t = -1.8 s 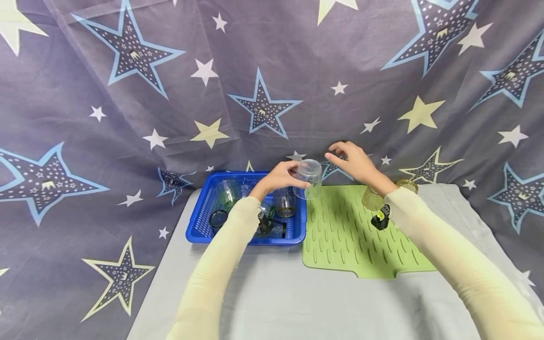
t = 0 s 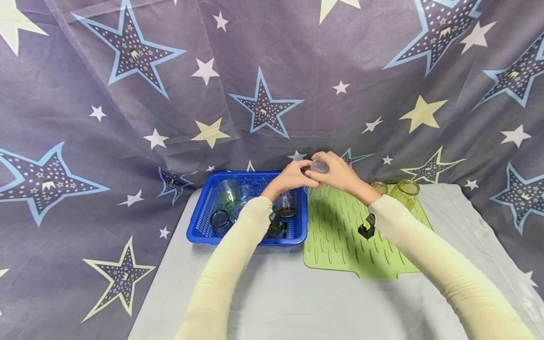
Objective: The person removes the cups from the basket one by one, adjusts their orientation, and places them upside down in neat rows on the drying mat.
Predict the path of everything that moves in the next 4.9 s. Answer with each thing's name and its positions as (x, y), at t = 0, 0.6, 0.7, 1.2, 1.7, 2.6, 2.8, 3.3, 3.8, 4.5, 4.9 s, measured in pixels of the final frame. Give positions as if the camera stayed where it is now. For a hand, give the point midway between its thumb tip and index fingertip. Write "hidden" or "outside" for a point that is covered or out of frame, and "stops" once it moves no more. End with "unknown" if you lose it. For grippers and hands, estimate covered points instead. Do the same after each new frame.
clear ribbed glass cup: (317, 178) (318, 179) (318, 180) (318, 179) (323, 176) (343, 174) (346, 174) (351, 176) stops
left hand: (313, 176) (313, 178) (313, 178) (311, 178) (293, 173) (254, 173) (245, 175) (230, 184) (226, 188) (227, 193) (226, 193)
right hand: (302, 166) (304, 168) (303, 168) (302, 167) (309, 164) (328, 161) (331, 161) (337, 162) stops

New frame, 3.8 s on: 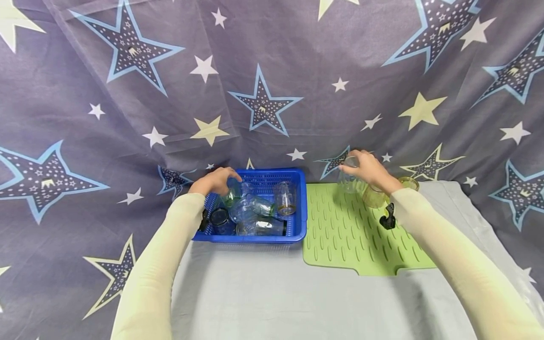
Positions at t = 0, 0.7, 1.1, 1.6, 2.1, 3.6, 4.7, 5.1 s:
clear ribbed glass cup: (350, 175) (349, 176) (350, 177) (350, 179) (350, 180) (349, 182) stops
green glass cup: (230, 191) (231, 190) (231, 191) (231, 191) (232, 190) (240, 184) (251, 175) (255, 172)
left hand: (225, 186) (226, 190) (226, 190) (225, 191) (226, 189) (237, 184) (249, 176) (251, 172)
right hand: (336, 161) (335, 163) (336, 163) (337, 164) (337, 167) (336, 167) (335, 171) (336, 172)

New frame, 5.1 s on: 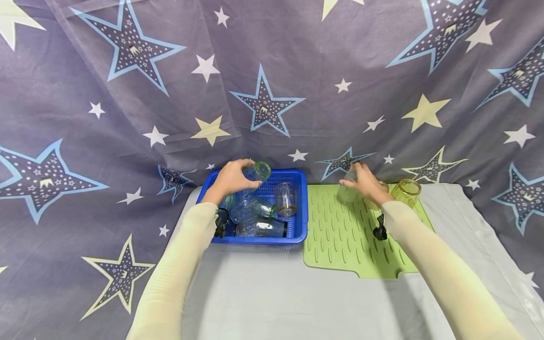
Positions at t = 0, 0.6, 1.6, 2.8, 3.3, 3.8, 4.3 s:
green glass cup: (256, 173) (261, 170) (266, 167) (276, 174) (285, 175) (289, 175) (298, 174)
left hand: (252, 173) (258, 170) (263, 168) (270, 175) (280, 176) (282, 175) (292, 173)
right hand: (338, 174) (337, 176) (335, 182) (335, 181) (334, 181) (334, 176) (318, 153)

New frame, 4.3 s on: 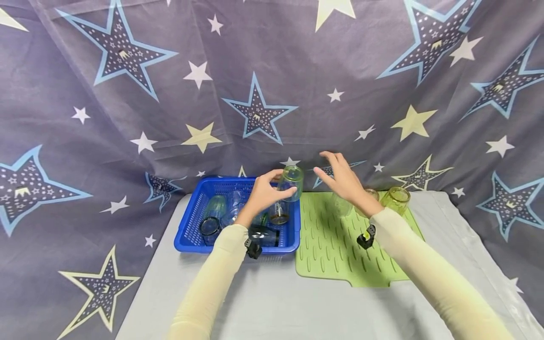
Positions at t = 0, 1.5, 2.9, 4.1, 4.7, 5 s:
green glass cup: (291, 182) (299, 184) (302, 181) (320, 175) (321, 176) (319, 179)
left hand: (284, 181) (294, 184) (283, 182) (246, 207) (245, 211) (244, 213)
right hand: (310, 161) (285, 180) (287, 173) (304, 166) (305, 168) (304, 171)

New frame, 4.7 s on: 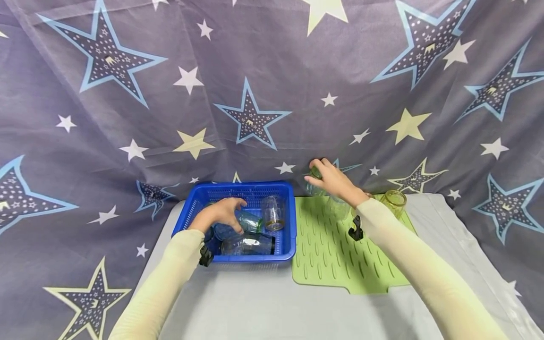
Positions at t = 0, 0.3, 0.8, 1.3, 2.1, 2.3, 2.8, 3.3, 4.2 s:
green glass cup: (316, 181) (314, 184) (313, 189) (313, 193) (310, 199) (309, 201) (308, 204) (308, 207) (307, 210)
right hand: (300, 173) (299, 176) (297, 183) (297, 187) (295, 195) (295, 198) stops

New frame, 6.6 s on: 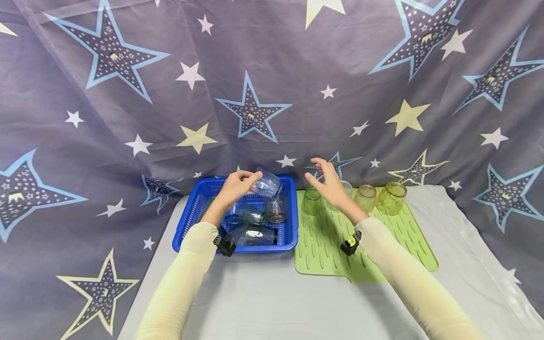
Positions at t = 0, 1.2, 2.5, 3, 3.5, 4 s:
pale blue transparent cup: (266, 184) (287, 172) (288, 178) (289, 178) (296, 180) (317, 180)
left hand: (253, 175) (275, 169) (277, 170) (275, 170) (269, 191) (260, 212)
right hand: (301, 167) (278, 165) (279, 169) (281, 169) (287, 170) (308, 173)

